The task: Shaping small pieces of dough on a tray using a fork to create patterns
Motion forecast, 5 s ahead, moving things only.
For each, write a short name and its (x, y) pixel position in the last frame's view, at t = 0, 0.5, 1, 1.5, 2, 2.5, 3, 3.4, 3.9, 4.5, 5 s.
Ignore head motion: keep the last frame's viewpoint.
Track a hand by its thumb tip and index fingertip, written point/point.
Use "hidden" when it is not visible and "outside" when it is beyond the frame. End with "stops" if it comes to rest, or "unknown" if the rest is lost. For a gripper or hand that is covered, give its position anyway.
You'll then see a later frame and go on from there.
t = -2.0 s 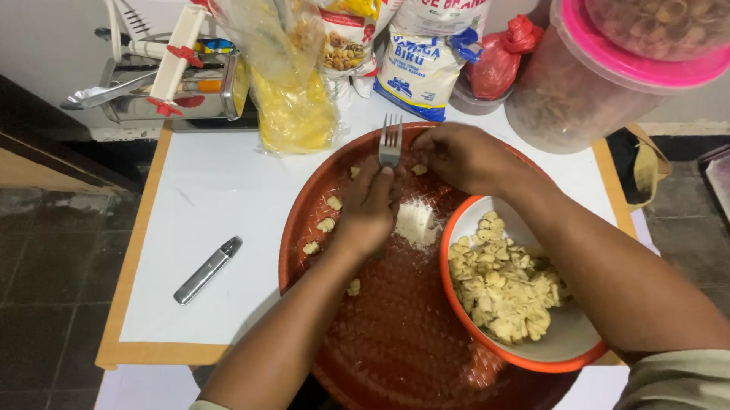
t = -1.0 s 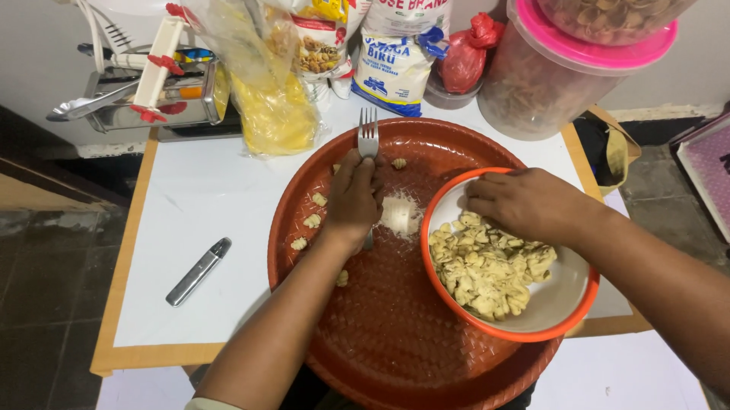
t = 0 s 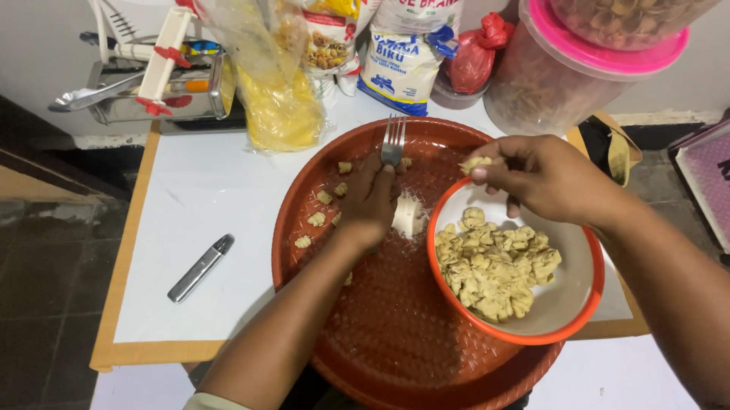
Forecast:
metal fork: (391, 156) (393, 156) (399, 164) (412, 174) (421, 180) (426, 185) (431, 190) (426, 187) (409, 184) (418, 190) (413, 184)
small dough piece: (474, 165) (413, 116) (406, 144) (422, 158) (430, 168) (436, 175) (443, 181) (440, 177) (429, 171) (435, 178) (422, 168)
left hand: (387, 167)/(403, 176) (388, 169)/(406, 177) (394, 172)/(408, 185) (411, 165)/(410, 198) (415, 172)/(410, 206) (421, 177)/(399, 222) (435, 184)/(402, 232) (432, 180)/(397, 225) (427, 176)/(396, 221) (433, 185)/(404, 223) (409, 174)/(406, 217)
right hand: (476, 169)/(465, 172) (414, 123)/(400, 102) (405, 149)/(395, 130) (424, 164)/(413, 152) (426, 179)/(418, 167) (431, 193)/(421, 173) (435, 202)/(425, 188) (442, 189)/(433, 172) (434, 179)/(430, 162) (444, 170)/(438, 162) (510, 196)/(512, 208)

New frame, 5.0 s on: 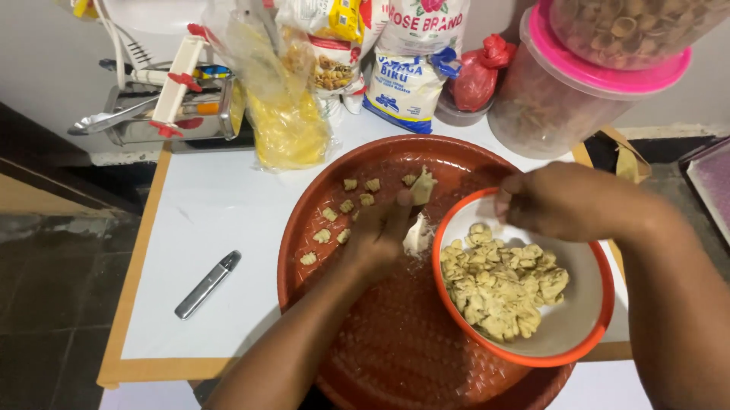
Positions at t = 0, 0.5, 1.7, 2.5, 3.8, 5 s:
metal fork: (413, 204) (418, 218) (428, 217) (418, 223) (421, 213) (403, 194)
small dough piece: (422, 188) (433, 205) (442, 202) (445, 208) (435, 200) (410, 175)
left hand: (409, 195)/(407, 236) (406, 200)/(407, 243) (431, 203)/(424, 245) (437, 210)/(418, 245) (419, 201)/(412, 241) (395, 183)/(401, 218)
right hand: (510, 215)/(513, 226) (440, 226)/(414, 203) (444, 217)/(430, 196) (456, 196)/(445, 198) (436, 215)/(420, 198) (407, 223)/(427, 218)

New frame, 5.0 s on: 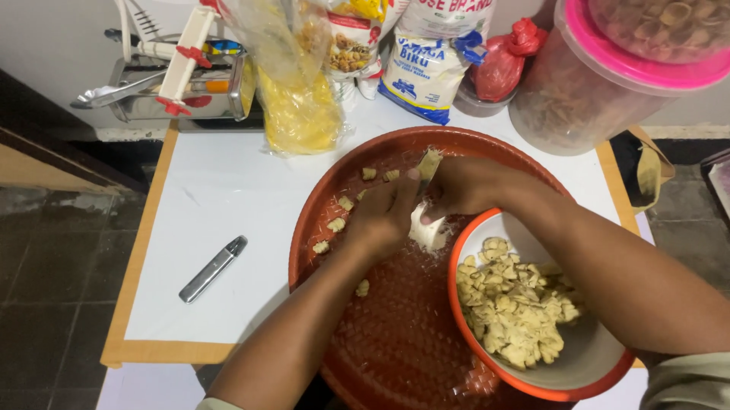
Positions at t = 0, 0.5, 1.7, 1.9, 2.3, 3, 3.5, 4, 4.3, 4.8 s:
metal fork: (421, 186) (424, 188) (439, 203) (441, 202) (431, 206) (428, 209) (428, 191) (435, 196) (436, 197) (429, 194)
small dough piece: (429, 165) (433, 169) (455, 188) (457, 188) (449, 188) (448, 193) (441, 179) (446, 186) (448, 186) (440, 183)
left hand: (413, 174)/(417, 210) (417, 180)/(420, 215) (429, 203)/(423, 230) (428, 203)/(430, 225) (429, 214)/(417, 222) (426, 222)/(414, 219) (427, 188)/(432, 206) (442, 187)/(432, 225) (439, 189)/(434, 216) (430, 190)/(426, 214)
right hand: (421, 215)/(442, 210) (453, 158)/(433, 123) (444, 208)/(433, 194) (448, 211)/(436, 196) (436, 212)/(427, 191) (436, 214)/(427, 198) (433, 205)/(427, 183) (445, 206)/(434, 186) (448, 198)/(437, 178) (449, 192)/(441, 175)

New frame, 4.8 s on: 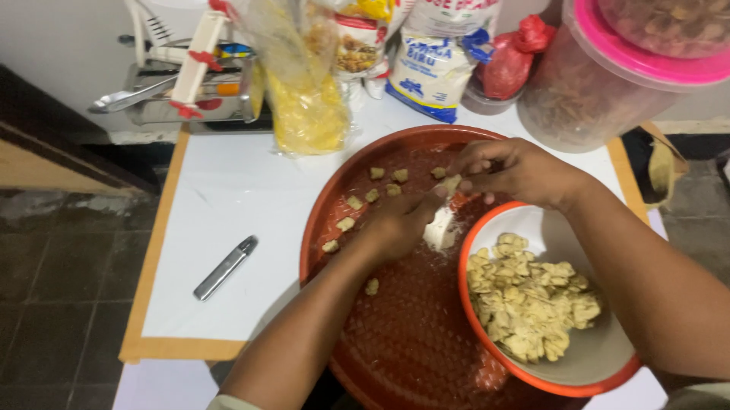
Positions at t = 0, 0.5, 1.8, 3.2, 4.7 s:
metal fork: (440, 194) (444, 196) (441, 201) (440, 186) (449, 218)
small dough piece: (451, 183) (456, 186) (463, 181) (450, 173) (477, 199)
left hand: (442, 190)/(437, 214) (446, 192)/(437, 228) (467, 198)/(443, 228) (448, 174)/(431, 222) (439, 189)/(453, 238)
right hand: (460, 192)/(451, 175) (455, 198)/(447, 187) (458, 192)/(447, 184) (468, 157)/(483, 175) (459, 225)/(450, 215)

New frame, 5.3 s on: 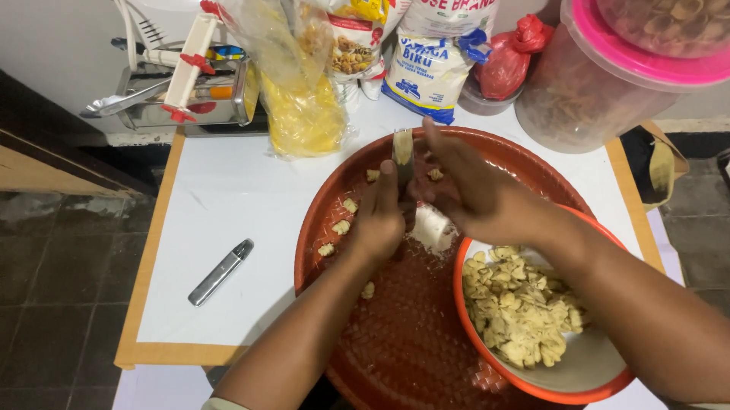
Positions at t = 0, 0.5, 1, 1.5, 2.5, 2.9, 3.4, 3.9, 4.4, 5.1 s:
small dough piece: (403, 147) (404, 150) (398, 147) (397, 148) (395, 150) (387, 145) (386, 142) (388, 145) (389, 147) (395, 152)
left hand: (382, 160)/(418, 199) (392, 169)/(417, 182) (388, 163)/(414, 183) (396, 169)/(417, 173) (390, 163)/(411, 153) (376, 162)/(403, 148) (380, 161)/(400, 149) (393, 168)/(413, 165) (386, 172)/(390, 152) (390, 168)/(420, 186)
right hand: (433, 203)/(424, 123) (428, 187)/(417, 151) (432, 183)/(414, 150) (418, 183)/(401, 141) (415, 185)/(406, 143) (403, 190)/(387, 152) (413, 190)/(394, 148) (411, 190)/(397, 148) (403, 190)/(399, 144) (411, 208)/(404, 141)

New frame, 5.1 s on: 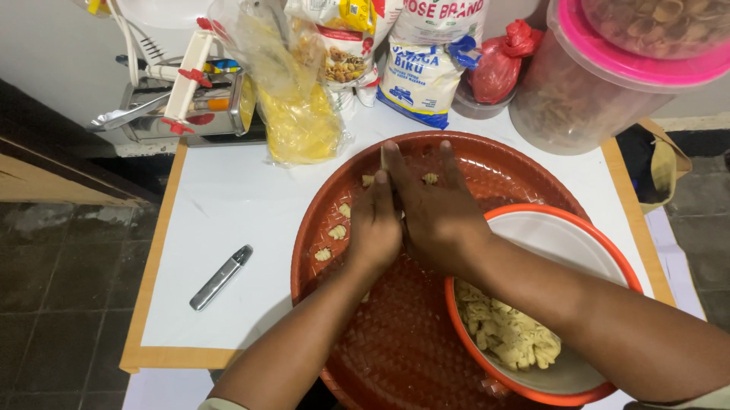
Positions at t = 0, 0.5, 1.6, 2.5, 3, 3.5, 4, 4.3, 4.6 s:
metal fork: hidden hidden (383, 176) (384, 172) (384, 170) (370, 173) (375, 169) stops
small dough piece: (384, 157) (382, 158) (377, 152) (386, 151) (384, 151) (369, 147) stops
left hand: (378, 173)/(410, 190) (375, 171)/(408, 204) (367, 164)/(397, 197) (379, 167)/(404, 192) (360, 165)/(406, 193) (347, 165)/(390, 194) (349, 159)/(400, 185) (345, 157)/(394, 193) (348, 162)/(395, 197)
right hand: (402, 211)/(393, 146) (390, 210)/(389, 147) (394, 215)/(386, 152) (402, 209)/(389, 152) (391, 216)/(386, 168) (394, 213)/(377, 157) (397, 213)/(365, 159) (388, 221)/(364, 164) (392, 213)/(374, 158)

